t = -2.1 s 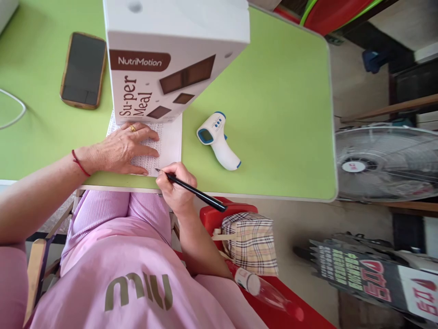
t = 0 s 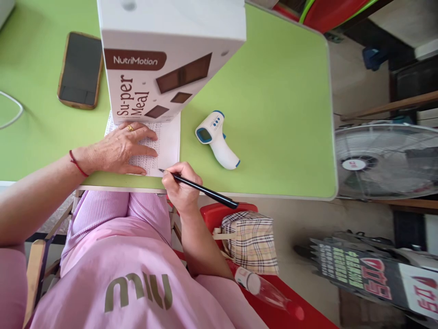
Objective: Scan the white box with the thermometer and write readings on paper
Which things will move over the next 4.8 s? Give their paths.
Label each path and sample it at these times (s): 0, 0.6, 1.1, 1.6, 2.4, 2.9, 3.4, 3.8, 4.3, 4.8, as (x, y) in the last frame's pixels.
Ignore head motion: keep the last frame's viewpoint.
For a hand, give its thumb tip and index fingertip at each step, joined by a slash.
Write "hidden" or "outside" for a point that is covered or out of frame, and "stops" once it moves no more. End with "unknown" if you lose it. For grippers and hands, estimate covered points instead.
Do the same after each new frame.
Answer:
white NutriMotion box: (164, 56) (164, 56) (164, 56) (164, 56) (155, 56) (148, 57) (151, 80) stops
white and blue infrared thermometer: (216, 140) (216, 140) (216, 140) (216, 140) (210, 137) (207, 133) (163, 167) (159, 160) stops
black pen: (199, 187) (194, 187) (196, 187) (200, 179) (169, 156) stops
right hand: (166, 171)/(167, 177) (163, 170)/(163, 176) (163, 170)/(164, 175) (180, 157)/(176, 153) (200, 146)/(212, 128) (193, 149)/(211, 133) (152, 179)/(151, 177) (149, 173)/(148, 173) (148, 171)/(145, 167) (148, 170)/(145, 165)

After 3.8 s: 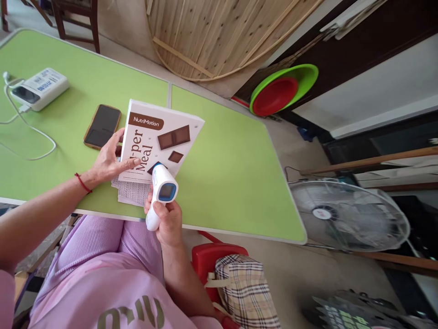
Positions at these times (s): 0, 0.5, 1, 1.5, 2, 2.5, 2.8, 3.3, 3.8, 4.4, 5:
white NutriMotion box: (158, 140) (157, 140) (158, 140) (157, 140) (157, 130) (160, 124) (159, 122) (163, 130) stops
white and blue infrared thermometer: (161, 192) (161, 192) (161, 191) (161, 192) (163, 189) (196, 180) (195, 180) (202, 185) stops
black pen: (166, 192) (166, 192) (166, 192) (166, 192) (166, 192) (166, 192) (166, 192) (167, 191) (186, 204) (194, 226) (182, 225)
left hand: (141, 162)/(133, 133) (143, 163)/(140, 137) (142, 164)/(139, 140) (138, 165)/(133, 139) (138, 160)/(132, 130) (138, 158)/(129, 123) (137, 155)/(123, 131) (148, 199)/(150, 184) (146, 201)/(152, 189) (147, 201)/(152, 194) (146, 201)/(152, 196)
right hand: (151, 202)/(150, 203) (150, 201)/(147, 198) (150, 200)/(148, 196) (150, 201)/(148, 200) (155, 200)/(152, 196) (190, 187)/(198, 177) (191, 188)/(198, 178) (165, 188)/(169, 178) (180, 204)/(187, 191) (163, 205)/(163, 207) (157, 204)/(156, 208)

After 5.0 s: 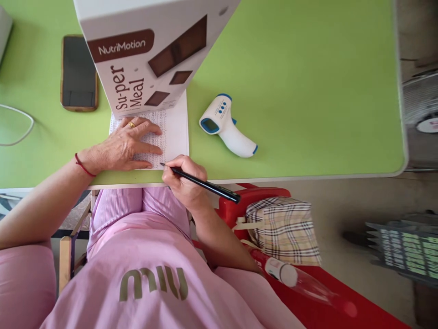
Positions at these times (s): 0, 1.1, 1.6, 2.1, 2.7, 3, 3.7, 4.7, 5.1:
white and blue infrared thermometer: (227, 126) (227, 126) (227, 126) (227, 126) (227, 126) (227, 126) (227, 126) (227, 126) (214, 123)
black pen: (201, 182) (203, 181) (208, 181) (204, 181) (210, 179) (208, 180) (209, 181) (182, 152) (175, 150)
left hand: (153, 166)/(159, 157) (153, 166)/(159, 157) (154, 166)/(159, 157) (153, 165)/(160, 156) (154, 165)/(160, 156) (153, 165)/(160, 156) (153, 165)/(160, 157) (151, 164)/(155, 152) (110, 107)/(88, 87)
right hand: (166, 166)/(165, 171) (167, 167)/(167, 172) (168, 166)/(169, 170) (168, 166)/(169, 172) (172, 165)/(172, 170) (171, 165)/(171, 170) (170, 165)/(173, 170) (194, 140)/(181, 124) (208, 134)/(213, 109)

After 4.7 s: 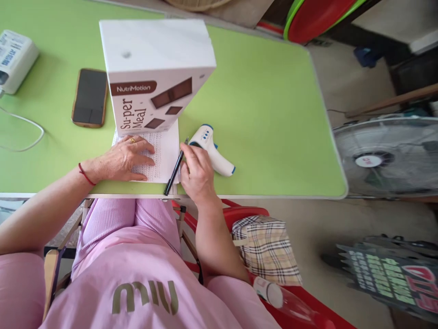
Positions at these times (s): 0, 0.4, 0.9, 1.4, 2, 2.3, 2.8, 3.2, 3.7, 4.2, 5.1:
white NutriMotion box: (155, 73) (155, 73) (150, 81) (152, 105) (150, 104) (150, 103) (150, 103) (151, 103) (152, 103) (151, 95) (148, 74)
white and blue infrared thermometer: (211, 150) (203, 146) (207, 145) (171, 178) (162, 170) (163, 171) (163, 170) (163, 171) (163, 171) (163, 170) (210, 142)
left hand: (149, 176)/(153, 166) (122, 126)/(105, 110) (135, 126)/(101, 75) (133, 132)/(121, 98) (135, 131)/(128, 102) (134, 129)/(128, 104) (136, 133)/(129, 104) (136, 135)/(125, 101) (134, 141)/(124, 118) (132, 136)/(121, 110) (135, 134)/(105, 95)
right hand: (186, 159)/(176, 144) (198, 155)/(202, 135) (197, 160)/(212, 144) (158, 195)/(161, 191) (152, 183)/(151, 181) (153, 182)/(151, 177) (152, 181)/(151, 175) (152, 181)/(151, 174) (152, 182)/(151, 176) (151, 183)/(152, 179) (205, 151)/(215, 145)

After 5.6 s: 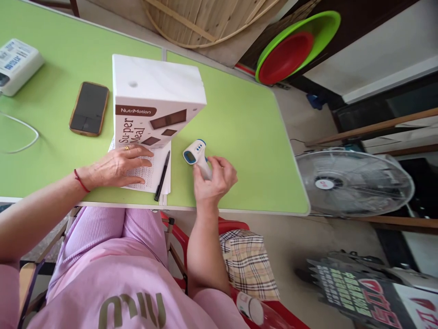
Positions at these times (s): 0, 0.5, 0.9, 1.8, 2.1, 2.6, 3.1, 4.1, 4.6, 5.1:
black pen: (163, 176) (164, 177) (202, 186) (182, 196) (181, 197) (184, 196) stops
right hand: (195, 163)/(201, 159) (169, 170)/(157, 168) (179, 174)/(179, 174) (155, 184)/(157, 190) (154, 184)/(156, 190) (155, 184)/(158, 189) (155, 184)/(158, 191) (157, 185)/(160, 191) stops

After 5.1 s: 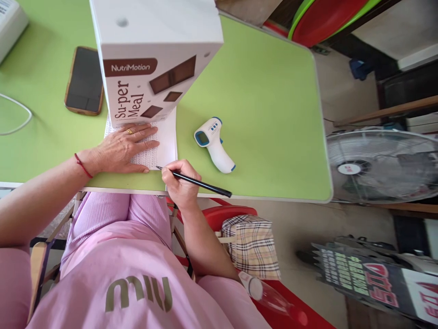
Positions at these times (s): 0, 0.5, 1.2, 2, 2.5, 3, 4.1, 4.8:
white NutriMotion box: (152, 57) (152, 57) (152, 57) (149, 57) (155, 81) (155, 88) stops
white and blue infrared thermometer: (214, 144) (214, 144) (214, 144) (210, 139) (179, 165) (167, 159) stops
black pen: (195, 182) (194, 182) (203, 184) (182, 155) hidden hidden hidden hidden
left hand: (147, 170)/(156, 145) (148, 170)/(157, 145) (151, 172)/(156, 146) (131, 115)/(102, 56) (134, 123)/(114, 93) (134, 125)/(121, 96) (133, 130)/(122, 95) (133, 133)/(122, 100)
right hand: (165, 168)/(167, 175) (163, 168)/(166, 174) (174, 163)/(173, 164) (201, 150)/(214, 135) (168, 177)/(166, 173) (151, 170)/(154, 172) stops

